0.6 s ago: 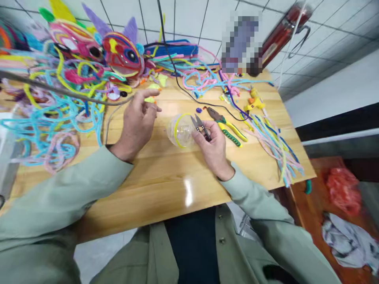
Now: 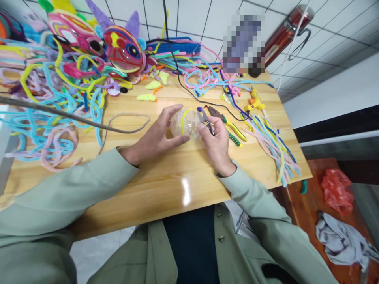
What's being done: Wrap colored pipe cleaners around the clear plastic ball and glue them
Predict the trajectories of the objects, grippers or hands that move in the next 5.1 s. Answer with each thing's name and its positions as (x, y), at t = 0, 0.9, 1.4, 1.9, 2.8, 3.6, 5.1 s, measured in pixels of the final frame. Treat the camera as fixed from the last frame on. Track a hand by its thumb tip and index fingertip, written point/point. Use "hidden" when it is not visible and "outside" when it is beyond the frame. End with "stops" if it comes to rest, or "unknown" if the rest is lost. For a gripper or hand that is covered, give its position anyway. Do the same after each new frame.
clear plastic ball with yellow band: (185, 125) (179, 121) (176, 117) (178, 119) (180, 124) stops
small black thread snips: (205, 121) (202, 127) (212, 114) (206, 115) (189, 130) stops
left hand: (189, 138)/(184, 107) (188, 140)/(176, 103) (170, 111)/(175, 103) unknown
right hand: (196, 122)/(201, 121) (197, 124)/(204, 132) (206, 108)/(213, 122) (201, 114)/(207, 124) (186, 130)/(193, 136) (187, 132)/(193, 141) (188, 132)/(195, 140)

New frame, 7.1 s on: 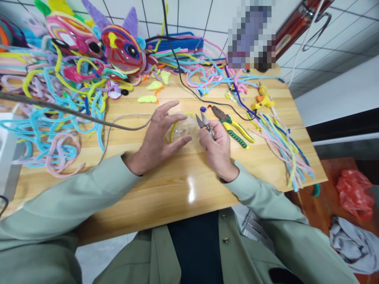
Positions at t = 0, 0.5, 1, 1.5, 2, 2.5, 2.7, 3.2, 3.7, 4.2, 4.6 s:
small black thread snips: (205, 125) (202, 129) (199, 130) (199, 130) (191, 135) stops
left hand: (190, 142)/(186, 118) (188, 132)/(183, 130) (165, 114)/(155, 84) (190, 142)/(186, 110) (191, 146)/(185, 111) (190, 144)/(188, 115) (191, 144)/(188, 117) (190, 148)/(185, 115) (190, 147)/(185, 115) stops
right hand: (198, 125)/(202, 127) (187, 133)/(195, 126) (187, 135)/(194, 128) (195, 131)/(202, 138) (190, 138)/(197, 141) (190, 138)/(197, 143) (189, 136)/(197, 143) (189, 139)/(199, 143) (189, 140)/(198, 143) (188, 139)/(198, 144) (188, 136)/(198, 143)

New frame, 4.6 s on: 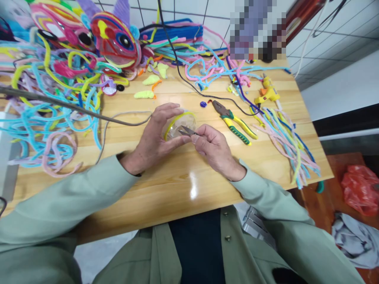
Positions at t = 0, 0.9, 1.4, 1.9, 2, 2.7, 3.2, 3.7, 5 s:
small black thread snips: (188, 132) (200, 127) (196, 127) (199, 125) (200, 125) (200, 127) (191, 132) stops
left hand: (189, 142)/(183, 111) (183, 127)/(178, 125) (162, 109)/(162, 118) (182, 142)/(182, 110) (186, 149)/(183, 109) (190, 148)/(184, 105) (190, 148)/(186, 106) (190, 144)/(191, 112) (188, 144)/(186, 108)
right hand: (186, 134)/(197, 140) (199, 127)/(201, 133) (192, 128)/(195, 133) (195, 125)/(198, 131) (197, 125)/(200, 130) (195, 125)/(204, 132) (187, 135)/(198, 139) (187, 138)/(198, 142) (188, 136)/(200, 142)

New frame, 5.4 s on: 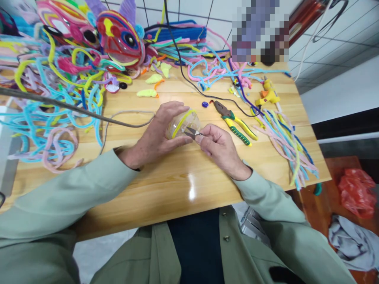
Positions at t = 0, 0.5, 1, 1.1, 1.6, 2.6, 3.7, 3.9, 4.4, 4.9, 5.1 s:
small black thread snips: (194, 133) (193, 133) (193, 132) (194, 132) (199, 130) (200, 127) (198, 129) (197, 130) (194, 132) stops
left hand: (190, 143)/(190, 109) (190, 142)/(191, 112) (190, 140)/(190, 112) (191, 140)/(190, 111) (191, 143)/(186, 112) (175, 117)/(174, 120) (193, 152)/(186, 107) (192, 145)/(186, 108) (192, 143)/(188, 107) (193, 144)/(191, 107) (192, 144)/(192, 109)
right hand: (190, 136)/(202, 141) (190, 135)/(200, 142) (191, 134)/(200, 142) (190, 133)/(200, 142) (197, 130)/(205, 140) (197, 126)/(203, 136) (194, 128)/(203, 137) (192, 129)/(202, 138) (191, 133)/(201, 140) (190, 135)/(200, 141) (191, 136)/(199, 142)

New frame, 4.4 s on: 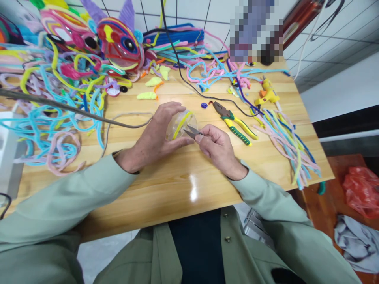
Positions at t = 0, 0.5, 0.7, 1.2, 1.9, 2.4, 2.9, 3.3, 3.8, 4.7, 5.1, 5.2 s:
small black thread snips: (194, 133) (193, 134) (193, 134) (192, 134) (192, 134) (193, 133) (200, 129) (204, 126) (204, 126) (202, 128) (200, 130) (200, 130)
left hand: (192, 144)/(187, 109) (193, 145)/(190, 109) (192, 145)/(191, 110) (191, 143)/(190, 113) (192, 145)/(187, 112) (192, 144)/(187, 114) (188, 140)/(183, 109) (181, 122)/(185, 111) (185, 123)/(177, 125) (182, 121)/(179, 112) (176, 115)/(177, 117) (176, 115)/(178, 117)
right hand: (190, 134)/(200, 141) (189, 136)/(199, 142) (190, 137)/(199, 143) (191, 136)/(200, 144) (192, 137)/(201, 143) (193, 135)/(200, 144) (200, 129)/(206, 139) (203, 125)/(206, 134) (198, 126)/(198, 124) (192, 130)/(195, 123) (191, 132)/(195, 127) (191, 132)/(195, 128)

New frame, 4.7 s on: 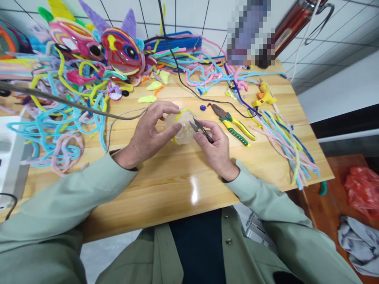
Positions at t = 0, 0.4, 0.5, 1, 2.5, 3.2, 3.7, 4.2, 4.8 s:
small black thread snips: (201, 129) (199, 131) (198, 131) (199, 131) (189, 133) stops
left hand: (181, 123)/(178, 115) (176, 117)/(176, 119) (175, 117)/(177, 119) (178, 120)/(179, 120) (188, 142)/(182, 108) (189, 142)/(183, 111) (190, 142)/(182, 110) (190, 148)/(186, 110) (188, 143)/(186, 114)
right hand: (191, 131)/(194, 125) (190, 133)/(194, 129) (190, 133)/(194, 129) (190, 133)/(193, 130) (186, 137)/(194, 141) stops

